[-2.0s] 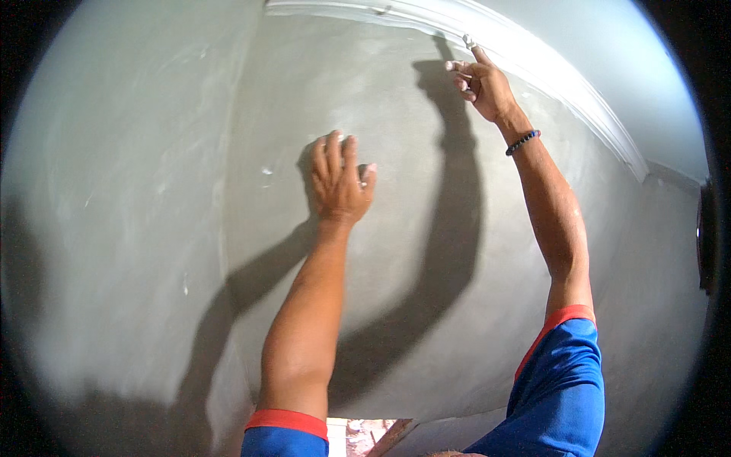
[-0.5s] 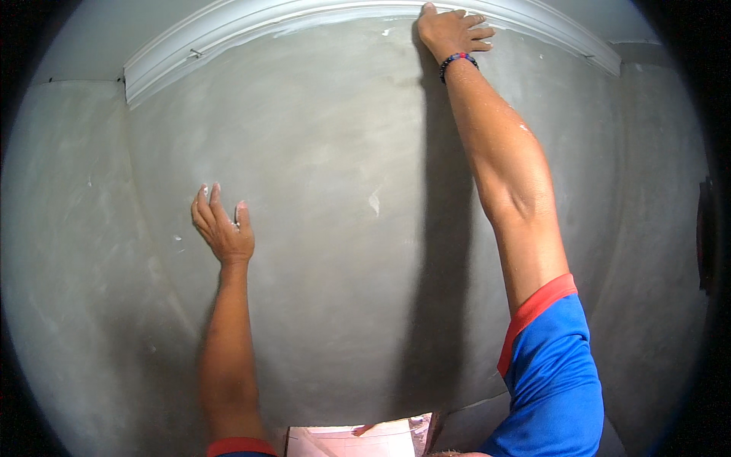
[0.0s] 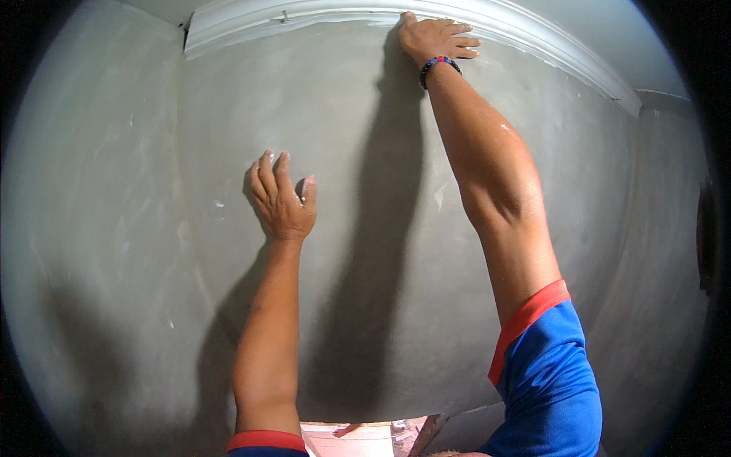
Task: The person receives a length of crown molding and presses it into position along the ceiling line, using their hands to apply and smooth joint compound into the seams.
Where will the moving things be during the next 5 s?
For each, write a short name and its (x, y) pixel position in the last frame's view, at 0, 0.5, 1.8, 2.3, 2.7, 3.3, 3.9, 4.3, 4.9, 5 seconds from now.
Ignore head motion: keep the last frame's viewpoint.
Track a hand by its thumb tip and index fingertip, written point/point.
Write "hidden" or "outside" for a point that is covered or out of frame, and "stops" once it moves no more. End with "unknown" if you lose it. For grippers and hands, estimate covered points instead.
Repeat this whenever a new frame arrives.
left hand: (308, 179)/(284, 155) (316, 175)/(290, 153) (308, 179)/(282, 154) (302, 179)/(281, 154) (288, 170)/(264, 158) (291, 167)/(264, 156) (290, 170)/(263, 158) (285, 169)/(257, 159) stops
right hand: (411, 15)/(456, 19) (322, 14)/(363, 8) (463, 57)/(462, 33) (496, 36)/(502, 12) (565, 83)/(581, 68) (569, 60)/(582, 52) (589, 79)/(582, 72) (600, 81)/(605, 73) (579, 76)/(596, 68) (585, 79)/(603, 73)

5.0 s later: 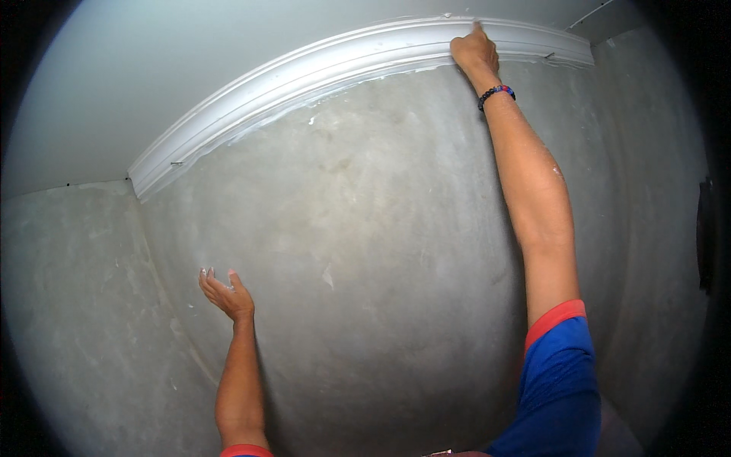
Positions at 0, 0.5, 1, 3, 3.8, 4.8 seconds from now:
right hand: (462, 43)/(481, 19) (449, 27)/(488, 16) (479, 42)/(485, 28) (473, 19)/(474, 26) (270, 90)/(267, 80) (143, 170)/(149, 159)

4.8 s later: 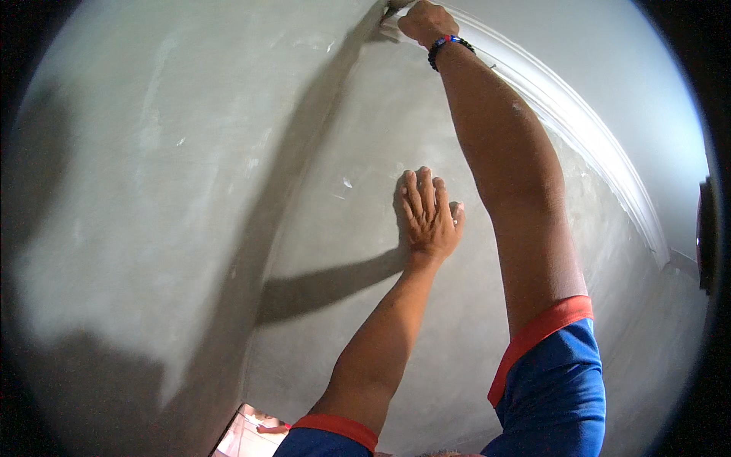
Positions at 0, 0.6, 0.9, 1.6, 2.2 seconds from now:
left hand: (454, 209)/(436, 178) (457, 209)/(435, 179) (453, 206)/(433, 179) (444, 201)/(426, 174) (414, 185)/(399, 164)
right hand: (408, 14)/(416, 13) (473, 33)/(464, 12) (535, 82)/(525, 54) (597, 164)/(595, 138) (601, 217)/(595, 191)

